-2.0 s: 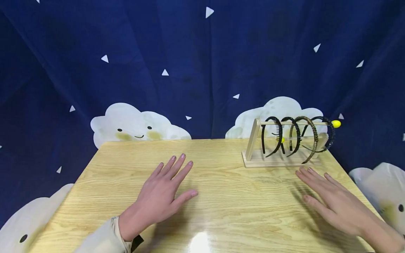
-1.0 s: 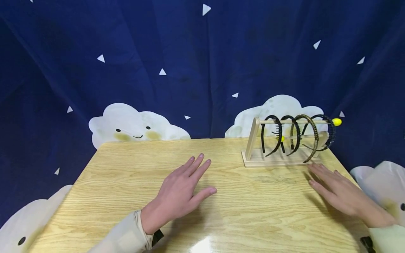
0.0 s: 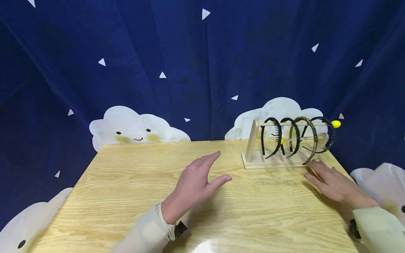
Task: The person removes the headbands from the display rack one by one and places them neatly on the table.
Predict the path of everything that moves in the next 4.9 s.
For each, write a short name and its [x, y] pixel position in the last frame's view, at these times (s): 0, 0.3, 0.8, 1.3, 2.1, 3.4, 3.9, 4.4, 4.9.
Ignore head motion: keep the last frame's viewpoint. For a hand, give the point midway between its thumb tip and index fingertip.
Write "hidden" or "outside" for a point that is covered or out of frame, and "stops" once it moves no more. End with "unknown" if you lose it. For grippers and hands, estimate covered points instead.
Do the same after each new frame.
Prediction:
black toothed headband: [272, 136] [272, 136] [272, 136] [272, 136] [272, 136] hidden hidden [275, 126] [275, 122]
left hand: [226, 165] [239, 161] [260, 150] [274, 138] [282, 129] [283, 130] [280, 129] [280, 127] [282, 120]

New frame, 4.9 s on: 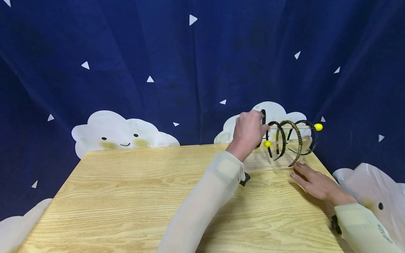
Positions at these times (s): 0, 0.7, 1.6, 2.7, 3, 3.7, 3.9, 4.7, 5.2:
black toothed headband: [262, 125] [263, 119] [261, 112] [256, 106] [253, 107] [248, 109] [243, 111] [221, 122] [214, 130]
left hand: [268, 123] [268, 113] [264, 105] [250, 100] [244, 102] [229, 105] [225, 106] [205, 114] [199, 121]

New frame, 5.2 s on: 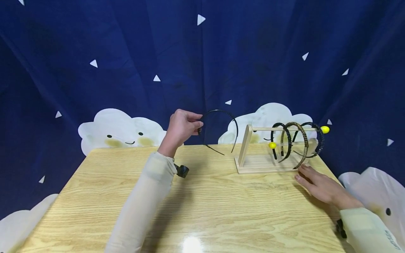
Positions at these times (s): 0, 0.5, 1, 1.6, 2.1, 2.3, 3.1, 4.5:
black toothed headband: [219, 130] [213, 139] [211, 146] [210, 156] [210, 161] [210, 162] [209, 166] [210, 169]
left hand: [204, 120] [201, 128] [201, 136] [202, 145] [202, 149] [202, 150] [202, 155] [202, 160]

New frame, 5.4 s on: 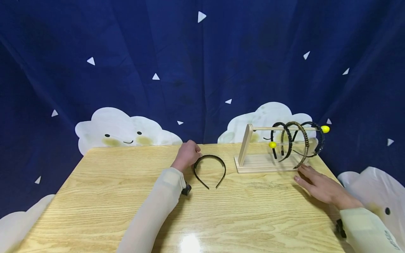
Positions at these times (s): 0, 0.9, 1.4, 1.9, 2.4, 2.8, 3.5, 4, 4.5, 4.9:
left hand: [201, 155] [222, 138] [238, 137] [256, 141] [274, 144] [283, 146] [290, 141] [292, 140] [295, 141] [296, 141]

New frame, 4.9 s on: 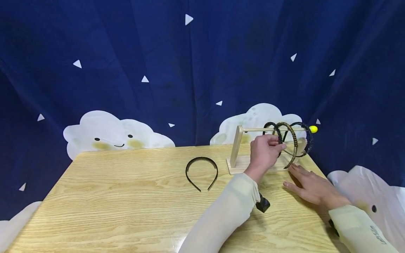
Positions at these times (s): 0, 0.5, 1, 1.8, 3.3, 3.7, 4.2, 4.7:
black toothed headband: [273, 140] [273, 137] [274, 133] [276, 127] [279, 117] [277, 118] [275, 122] [273, 126]
left hand: [285, 141] [284, 139] [285, 138] [284, 132] [286, 122] [284, 125] [281, 131] [277, 138]

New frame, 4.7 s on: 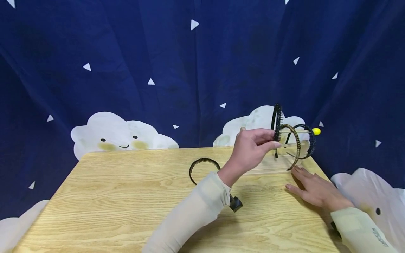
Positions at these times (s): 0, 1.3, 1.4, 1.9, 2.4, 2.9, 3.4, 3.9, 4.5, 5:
black toothed headband: [277, 127] [255, 139] [253, 140] [240, 140] [226, 139] [208, 140] [193, 144] [180, 150] [173, 159] [169, 168]
left hand: [280, 139] [259, 159] [256, 160] [245, 158] [233, 155] [219, 152] [206, 150] [194, 149] [188, 156] [185, 164]

